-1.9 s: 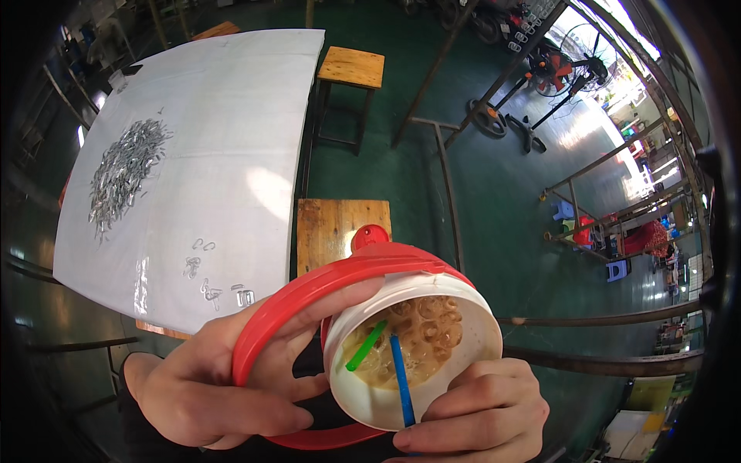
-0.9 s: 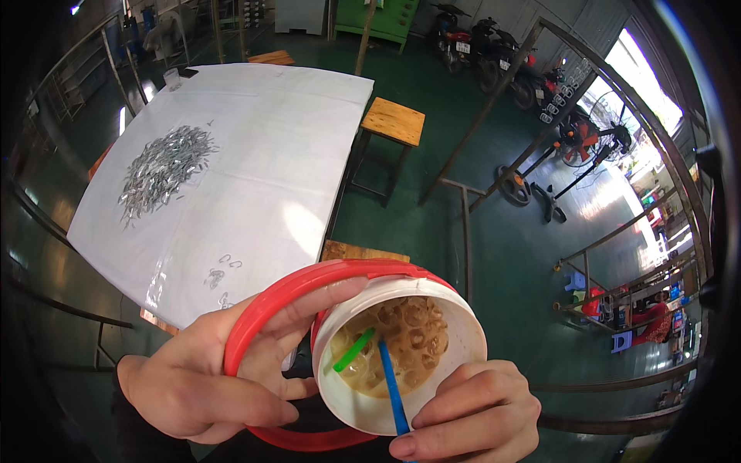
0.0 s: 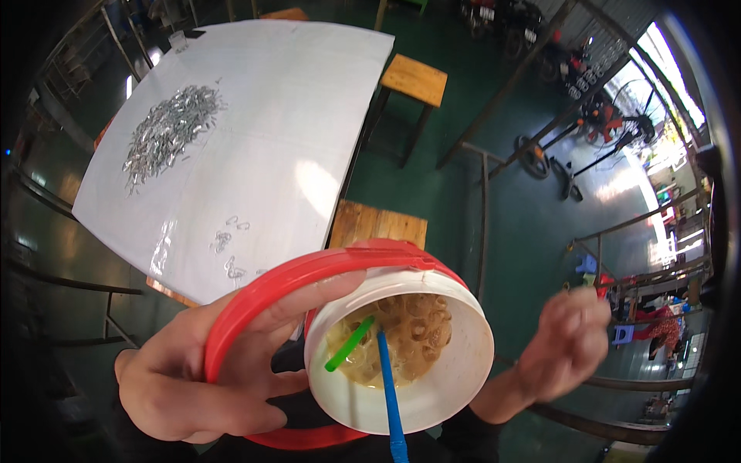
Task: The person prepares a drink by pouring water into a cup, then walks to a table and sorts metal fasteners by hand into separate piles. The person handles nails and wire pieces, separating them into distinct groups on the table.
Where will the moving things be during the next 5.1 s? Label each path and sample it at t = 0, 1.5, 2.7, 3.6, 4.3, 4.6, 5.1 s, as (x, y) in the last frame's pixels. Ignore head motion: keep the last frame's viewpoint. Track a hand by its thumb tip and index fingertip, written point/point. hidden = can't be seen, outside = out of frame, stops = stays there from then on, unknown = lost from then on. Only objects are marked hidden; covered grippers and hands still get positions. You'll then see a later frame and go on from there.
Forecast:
red and white drink jug with handle: (394, 338) (380, 275) (470, 285) (378, 259) (378, 259) (377, 264) (399, 256)
round red lid: hidden (419, 262) (522, 289) (390, 255) (385, 253) (384, 257) (403, 255)
blue straw: (391, 396) (392, 326) (470, 333) hidden hidden hidden hidden
left hand: (270, 436)/(355, 282) (309, 391)/(332, 280) (402, 358)/(421, 265) (369, 268)/(379, 238) (354, 270)/(367, 245) (354, 275)/(360, 246) (382, 264)/(381, 242)
right hand: (557, 360)/(556, 345) (435, 266)/(425, 259) (550, 308)/(534, 268) (373, 275)/(388, 239) (380, 277)/(377, 264) (375, 275)/(373, 260) (378, 254)/(396, 238)

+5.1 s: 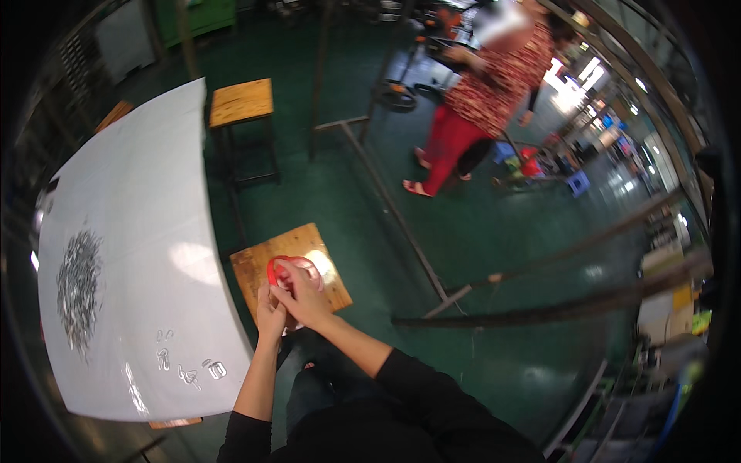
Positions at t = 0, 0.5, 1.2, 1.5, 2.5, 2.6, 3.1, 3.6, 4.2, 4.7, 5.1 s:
red and white drink jug with handle: (294, 278) (376, 361) (483, 370) (458, 334) (446, 320) (446, 320) (446, 320) hidden hidden hidden hidden
round red lid: (295, 274) (381, 359) (486, 368) (460, 333) (448, 318) (448, 318) (448, 318) hidden hidden hidden hidden
left hand: (286, 294)/(275, 275) (323, 343)/(329, 328) (433, 398)/(436, 386) (436, 391)/(436, 371) (422, 419)/(416, 409) (414, 418)/(407, 409) (330, 417)/(324, 412) (309, 418)/(306, 413) (223, 462)/(228, 459) (96, 376)/(93, 368) (72, 306)/(68, 298)
right hand: (273, 289)/(281, 263) (374, 349)/(374, 342) (470, 369)/(469, 370) (450, 340)/(451, 339) (447, 418)/(442, 412) (457, 401)/(454, 388) (447, 369)/(448, 369) (392, 335)/(393, 334) (297, 420)/(303, 415) (132, 361)/(134, 359) (139, 353)/(142, 352)

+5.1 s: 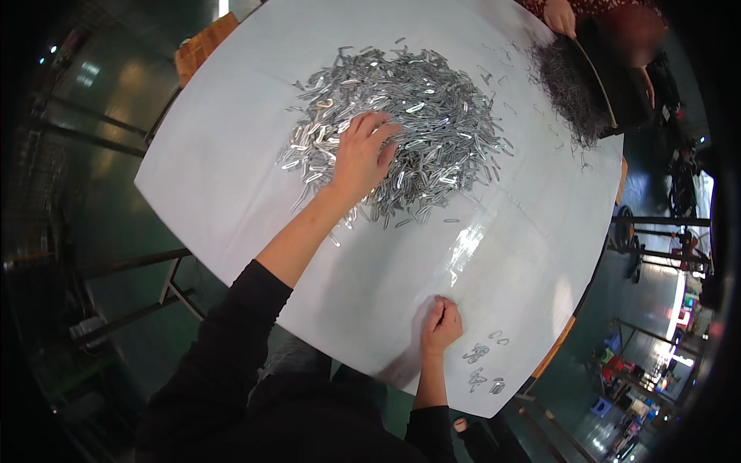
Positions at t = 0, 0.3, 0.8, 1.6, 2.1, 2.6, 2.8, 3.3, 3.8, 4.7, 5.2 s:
pile of flat shiny metal clips: (394, 133) (388, 139) (395, 139) (399, 138) (398, 140) (398, 144) (397, 143) (394, 141) (389, 147) (386, 154) (392, 151)
small cluster of metal fasteners: (480, 350) (480, 350) (480, 350) (480, 350) (480, 350) (480, 350) (479, 348) (507, 328) stops
left hand: (393, 144)/(399, 128) (426, 137)/(440, 116) (429, 88)/(429, 67) (392, 198)/(408, 191) (393, 137)/(406, 124) (331, 123)/(348, 110) (327, 119)/(348, 107) (335, 109)/(346, 102) (327, 153)/(339, 140) (313, 230)/(335, 228) (268, 325)/(280, 336)
right hand: (441, 302)/(439, 300) (439, 306)/(437, 305) (437, 308)/(435, 308) (437, 303)/(437, 303) (438, 300)/(438, 302) (453, 304)/(454, 304) (467, 338)/(482, 355) (459, 244)/(486, 230) (427, 204)/(443, 186) (373, 247)/(378, 231) (418, 336)/(435, 329)

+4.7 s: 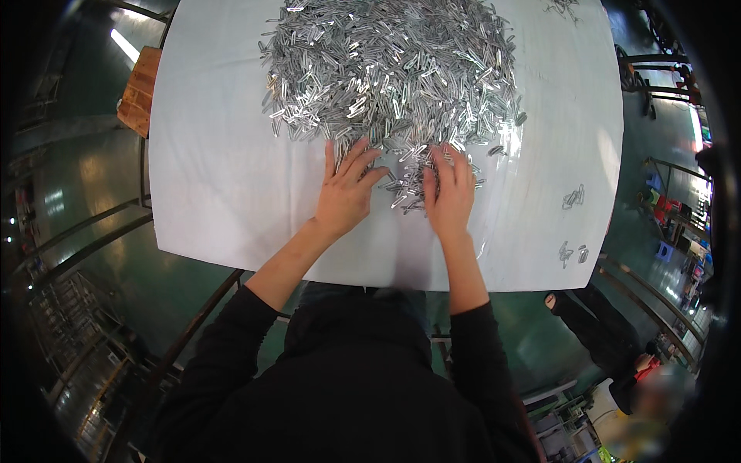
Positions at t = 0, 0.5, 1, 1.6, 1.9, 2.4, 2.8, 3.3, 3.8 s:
wooden-top stool: hidden hidden (427, 285) (415, 272) (347, 274) (306, 271) (298, 274) (291, 296) (291, 296)
left hand: (363, 183)/(385, 170) (364, 295)/(381, 299) (393, 250)/(371, 241) (359, 229)/(365, 225) (293, 243)/(301, 243) (261, 272)/(260, 268) (294, 306)/(283, 298) (383, 267)/(376, 248) (422, 103)/(429, 60)
right hand: (431, 171)/(429, 153) (505, 236)/(517, 223) (453, 236)/(456, 215) (455, 240)/(460, 219) (455, 241)/(460, 220) (459, 238)/(465, 217) (448, 237)/(453, 215) (474, 264)/(465, 251) (529, 149)/(537, 130)

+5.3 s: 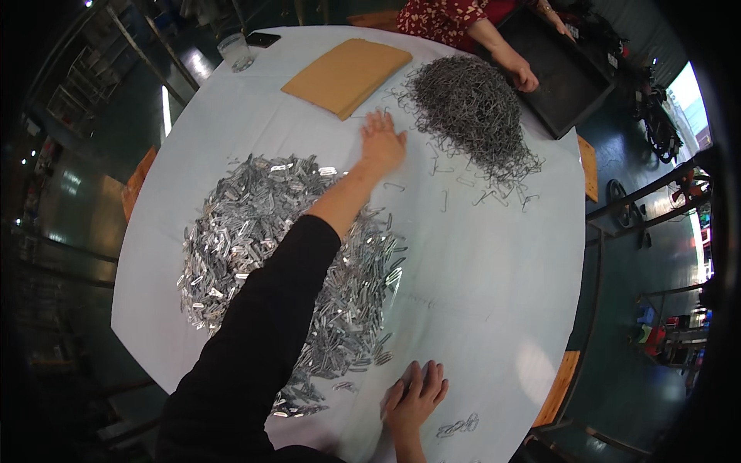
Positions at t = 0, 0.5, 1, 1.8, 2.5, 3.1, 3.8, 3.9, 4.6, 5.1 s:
small bunch of dark wire hooks: hidden (465, 213) (479, 245) (479, 245) (483, 235) (483, 240) (476, 253) (476, 253) (478, 254) (451, 374)
left hand: (404, 134)/(386, 114) (465, 240)/(463, 205) (457, 237)/(451, 201) (480, 199)/(482, 183) (464, 187)/(474, 185) (457, 188)/(468, 183) (447, 230)/(468, 217) (447, 232)/(467, 217) (448, 240)/(471, 217) (430, 363)/(455, 343)
right hand: (399, 384)/(416, 367) (401, 385)/(417, 367) (403, 382)/(418, 365) (528, 186)/(535, 176) (492, 194)/(494, 200) (504, 204)/(508, 196) (490, 192)/(497, 195) (493, 190)/(499, 193) (491, 225)/(494, 212) (502, 301)/(503, 287)

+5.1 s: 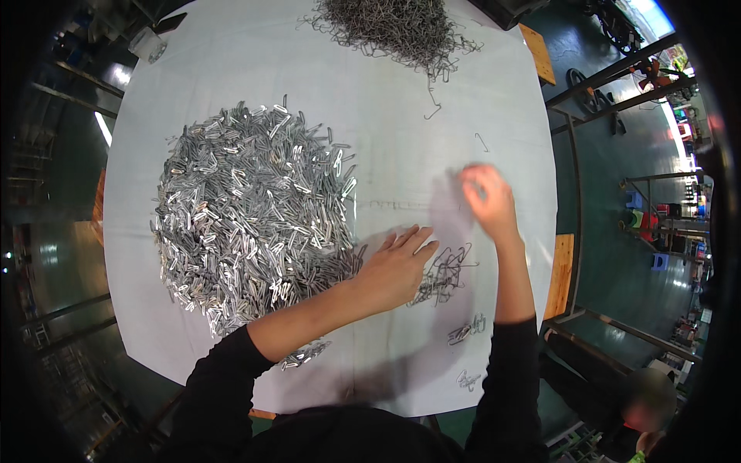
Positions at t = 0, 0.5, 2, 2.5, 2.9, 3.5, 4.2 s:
left hand: (413, 268)/(433, 241) (332, 323)/(351, 307) (352, 395)/(366, 390) (365, 370)/(377, 364) (377, 362)/(390, 358) (405, 345)/(410, 341) (402, 361)/(391, 348)
right hand: (472, 188)/(469, 173) (499, 250)/(501, 236) (432, 343)/(433, 337) (430, 334)/(431, 325) (423, 335)/(425, 324) (421, 362)/(413, 358) (414, 368)/(410, 355)

